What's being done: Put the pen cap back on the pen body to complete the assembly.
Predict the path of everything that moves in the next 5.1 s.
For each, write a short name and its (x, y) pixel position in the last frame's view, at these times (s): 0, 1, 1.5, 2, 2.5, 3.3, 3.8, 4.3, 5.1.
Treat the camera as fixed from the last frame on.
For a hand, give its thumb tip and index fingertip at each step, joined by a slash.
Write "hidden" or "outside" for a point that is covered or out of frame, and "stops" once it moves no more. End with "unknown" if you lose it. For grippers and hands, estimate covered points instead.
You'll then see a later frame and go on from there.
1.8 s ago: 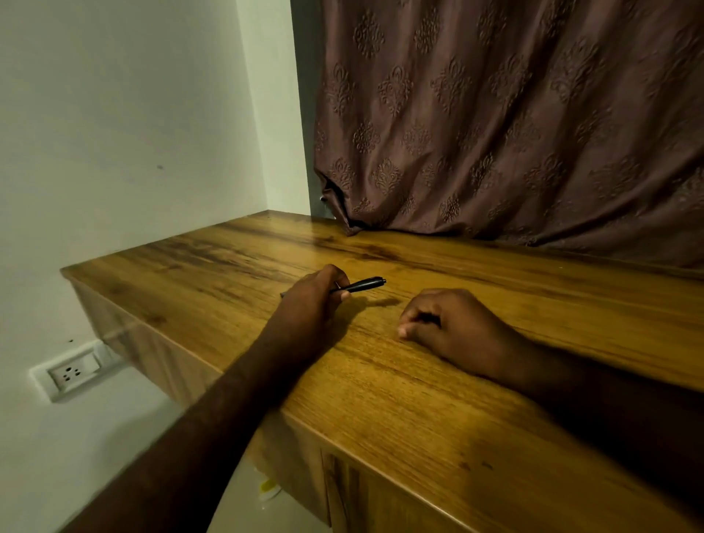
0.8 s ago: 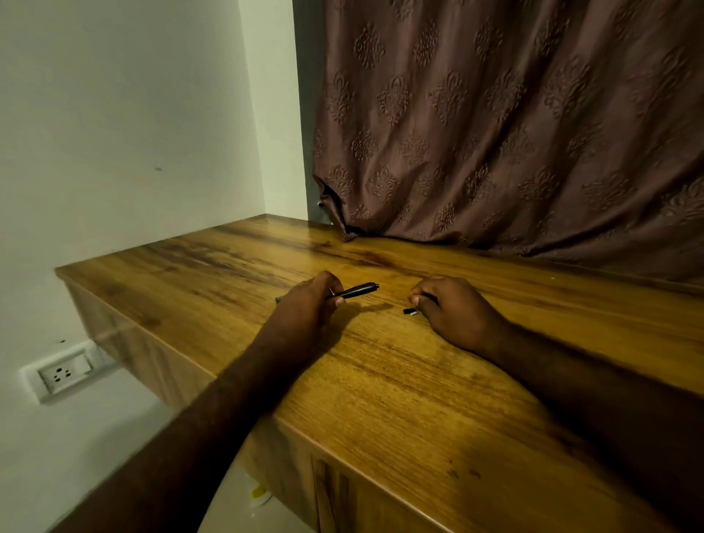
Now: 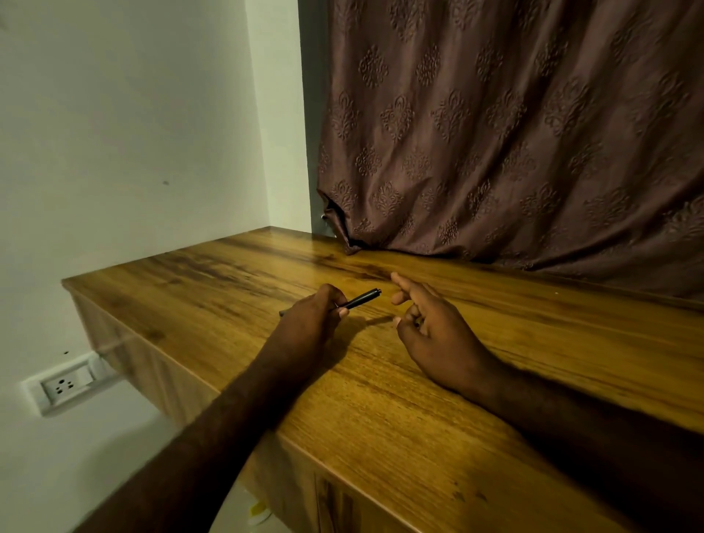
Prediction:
black pen body: (342, 307) (339, 313) (340, 313) (345, 315) (350, 318) (351, 319) (350, 318) (348, 317) (342, 316)
small black pen cap: (411, 325) (411, 325) (411, 325) (411, 325) hidden hidden hidden hidden (429, 329)
tiny white pen insert: hidden (416, 327) (424, 320) (404, 308) (396, 312) (396, 314) (395, 310) (393, 308) (387, 308)
left hand: (352, 312)/(348, 306) (348, 319)/(345, 311) (352, 319)/(346, 310) (352, 320)/(352, 314) (356, 323)/(358, 318) (356, 324)/(357, 319) (362, 321)/(357, 317) (361, 321)/(357, 319) (352, 323)/(349, 316)
right hand: (393, 317)/(390, 271) (416, 326)/(424, 329) (428, 321)/(428, 325) (404, 310)/(402, 304) (397, 311)/(393, 309) (397, 309)/(394, 315) (398, 307)/(396, 312) (406, 294)/(403, 311) (429, 330)/(406, 329)

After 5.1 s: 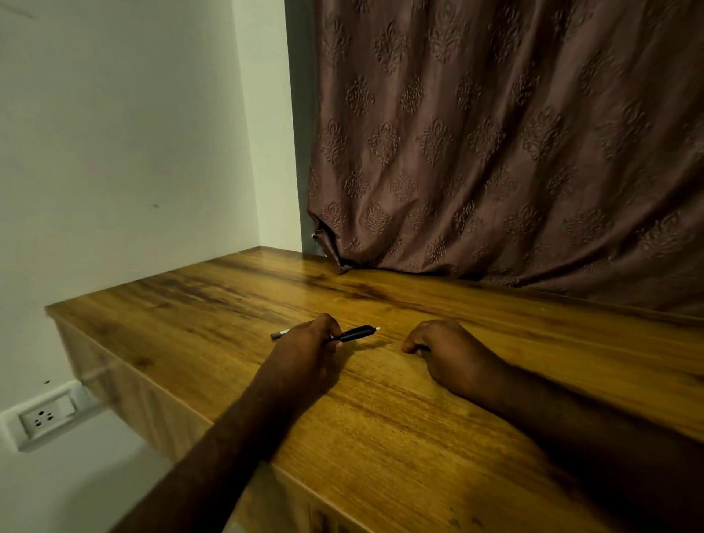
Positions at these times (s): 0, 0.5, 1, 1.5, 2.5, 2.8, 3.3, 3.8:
black pen body: (334, 339) (334, 337) (336, 336) (340, 342) (344, 341) (344, 339) (341, 332) (347, 320)
small black pen cap: (420, 348) (400, 332) (398, 329) (391, 333) hidden hidden hidden hidden
left hand: (344, 345)/(341, 338) (346, 344)/(340, 338) (344, 346)/(344, 336) (347, 349)/(349, 340) (351, 345)/(351, 340) (350, 344)/(352, 338) (342, 341)/(336, 339) (336, 340)/(327, 335)
right hand: (420, 349)/(398, 349) (403, 334)/(385, 325) (399, 329)/(390, 323) (392, 334)/(390, 324) (390, 329)/(388, 338) (385, 325)/(384, 336) (382, 303)/(376, 308) (378, 299)/(362, 290)

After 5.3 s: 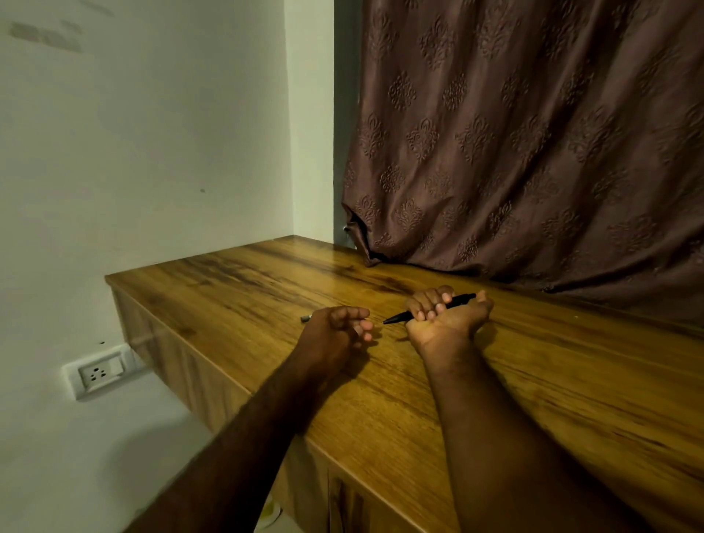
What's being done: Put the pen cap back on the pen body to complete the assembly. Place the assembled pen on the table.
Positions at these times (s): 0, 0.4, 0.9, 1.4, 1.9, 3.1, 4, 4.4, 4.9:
black pen body: (430, 310) (430, 310) (417, 302) (424, 308) (413, 305) (419, 300) (397, 286) stops
left hand: (362, 329)/(368, 315) (364, 329)/(369, 320) (344, 333)/(354, 317) (346, 330)/(355, 317) (348, 333)/(354, 317) (339, 330)/(351, 316) stops
right hand: (479, 288)/(447, 299) (480, 289)/(452, 301) (454, 263)/(427, 288) (466, 277)/(439, 293) (449, 262)/(423, 287) (459, 261)/(431, 284) (417, 232)/(398, 269) (416, 235)/(397, 269) (431, 238)/(408, 268)

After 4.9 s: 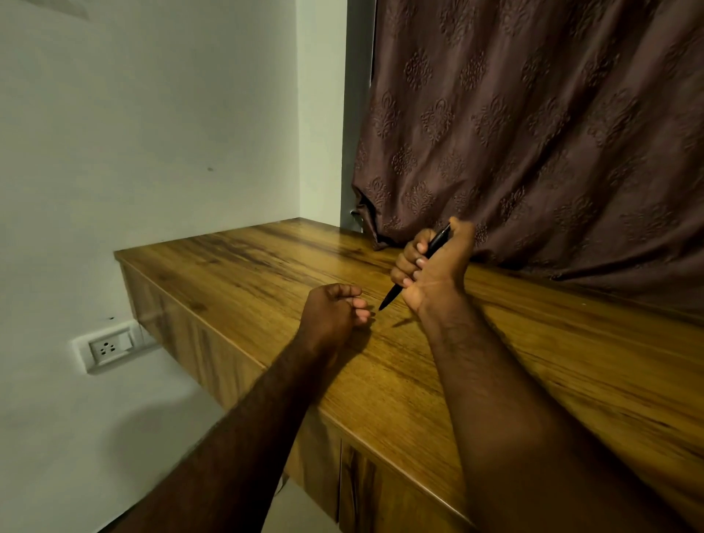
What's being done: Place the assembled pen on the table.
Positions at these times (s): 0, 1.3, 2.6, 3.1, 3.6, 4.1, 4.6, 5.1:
black pen body: (416, 268) (417, 271) (431, 265) (424, 268) (423, 262) stops
left hand: (351, 306)/(362, 295) (356, 304)/(371, 296) (397, 308)/(403, 300) (393, 303)/(398, 308) (390, 302)/(397, 297) (392, 310)/(396, 297) (394, 310)/(397, 297) (387, 300)/(397, 296)
right hand: (446, 219)/(423, 248) (461, 223)/(425, 243) (443, 230)/(451, 220) (431, 234)/(445, 222) (421, 244)/(448, 219) stops

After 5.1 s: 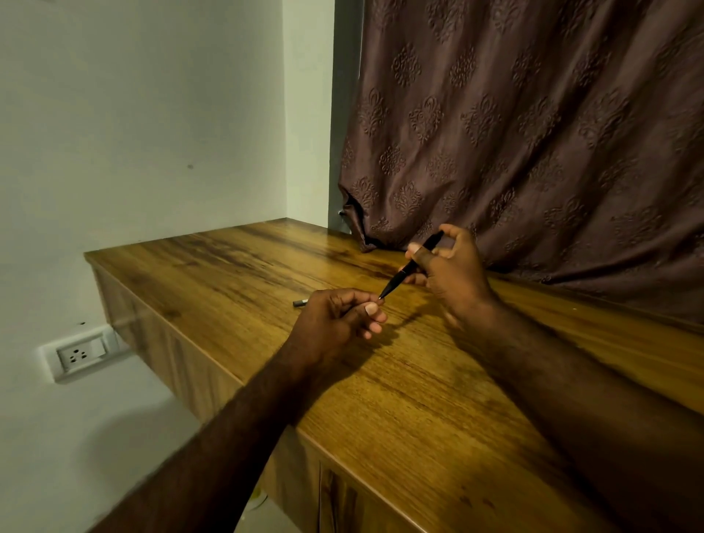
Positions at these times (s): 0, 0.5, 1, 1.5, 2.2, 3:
black pen body: (411, 265) (408, 266) (412, 270) (409, 271) (404, 276) (374, 315)
left hand: (372, 306)/(383, 302) (370, 304)/(380, 303) (373, 308)/(382, 303) (372, 306)/(380, 302) (366, 303)/(373, 302) (325, 300)/(329, 307)
right hand: (412, 246)/(438, 223) (408, 245)/(438, 222) (416, 247)/(438, 231) (415, 248)/(439, 233) (405, 256)/(434, 235) (398, 315)/(397, 312)

